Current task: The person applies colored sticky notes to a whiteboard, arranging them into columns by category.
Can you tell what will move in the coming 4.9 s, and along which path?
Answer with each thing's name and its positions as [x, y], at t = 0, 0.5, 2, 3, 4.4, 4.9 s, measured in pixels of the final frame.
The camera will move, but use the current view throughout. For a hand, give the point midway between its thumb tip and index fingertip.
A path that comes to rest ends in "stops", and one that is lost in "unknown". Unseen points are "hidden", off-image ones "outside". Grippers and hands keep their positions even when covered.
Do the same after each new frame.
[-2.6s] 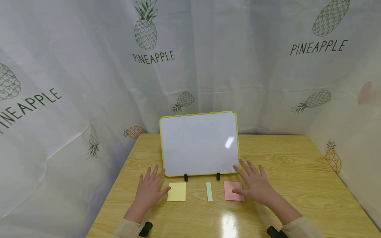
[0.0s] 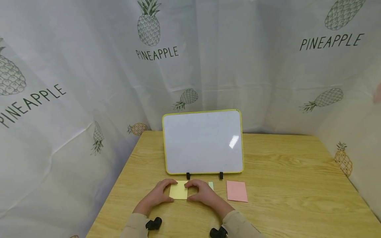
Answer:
yellow square sticky note: [179, 190] [179, 190] [179, 190] [179, 188] [181, 183] [181, 181]
right hand: [186, 196] [185, 198] [184, 200] [183, 198] [188, 188] [191, 186]

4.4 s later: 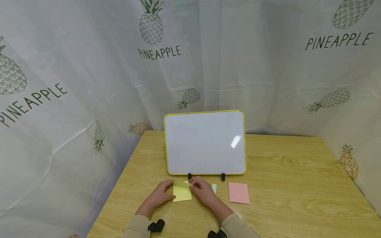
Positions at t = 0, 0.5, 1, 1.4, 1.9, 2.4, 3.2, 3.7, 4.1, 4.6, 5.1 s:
yellow square sticky note: [182, 184] [183, 182] [185, 180] [186, 178] [190, 176] [190, 177] [187, 176] [185, 168] [184, 159] [181, 144] [177, 132]
left hand: [177, 192] [177, 191] [176, 190] [177, 191] [177, 191] [178, 191] [176, 187] [179, 173] [179, 163] [174, 148] [170, 137]
right hand: [190, 190] [192, 187] [193, 185] [195, 185] [197, 181] [198, 179] [197, 178] [195, 175] [192, 167] [189, 150] [185, 137]

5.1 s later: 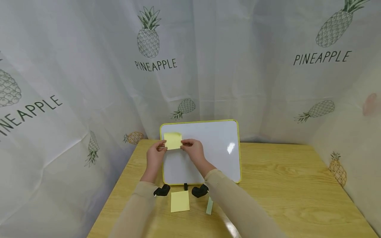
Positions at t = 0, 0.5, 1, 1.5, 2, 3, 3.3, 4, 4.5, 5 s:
left hand: [166, 146] [165, 142] [165, 141] [165, 140] [166, 136] [166, 136] [166, 136] [166, 139] [167, 150] [170, 167]
right hand: [180, 146] [179, 141] [178, 141] [179, 142] [176, 142] [172, 144] [174, 144] [176, 146] [178, 155] [179, 169]

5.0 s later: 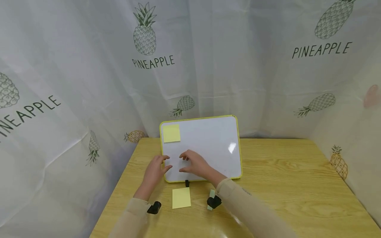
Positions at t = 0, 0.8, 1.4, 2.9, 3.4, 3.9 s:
left hand: [170, 164] [178, 190] [181, 203] [182, 206] [182, 205] [182, 203]
right hand: [179, 167] [184, 188] [186, 198] [186, 204] stops

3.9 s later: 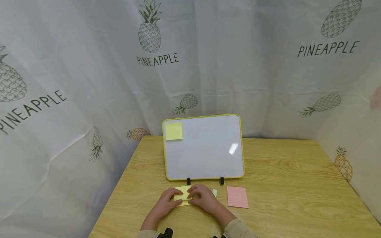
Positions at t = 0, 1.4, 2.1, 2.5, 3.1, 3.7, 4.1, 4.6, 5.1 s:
yellow square sticky note: [183, 193] [184, 190] [186, 187] [186, 186] [187, 184] [190, 182] [190, 182] [190, 183] [189, 176]
left hand: [183, 200] [180, 198] [183, 201] [182, 201] [183, 201] [183, 201] [183, 201] [183, 201] [180, 191]
right hand: [188, 204] [192, 194] [193, 191] [194, 191] [196, 189] [198, 188] [199, 187] [200, 187] [198, 181]

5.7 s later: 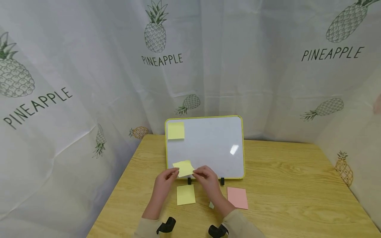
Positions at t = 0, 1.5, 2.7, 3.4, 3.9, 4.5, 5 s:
yellow square sticky note: [184, 168] [176, 152] stops
left hand: [179, 172] [171, 157] [171, 153] [171, 152] [171, 153] [171, 153] [172, 156]
right hand: [194, 176] [183, 158] [182, 159] [180, 158] [176, 159] [177, 160] [179, 161]

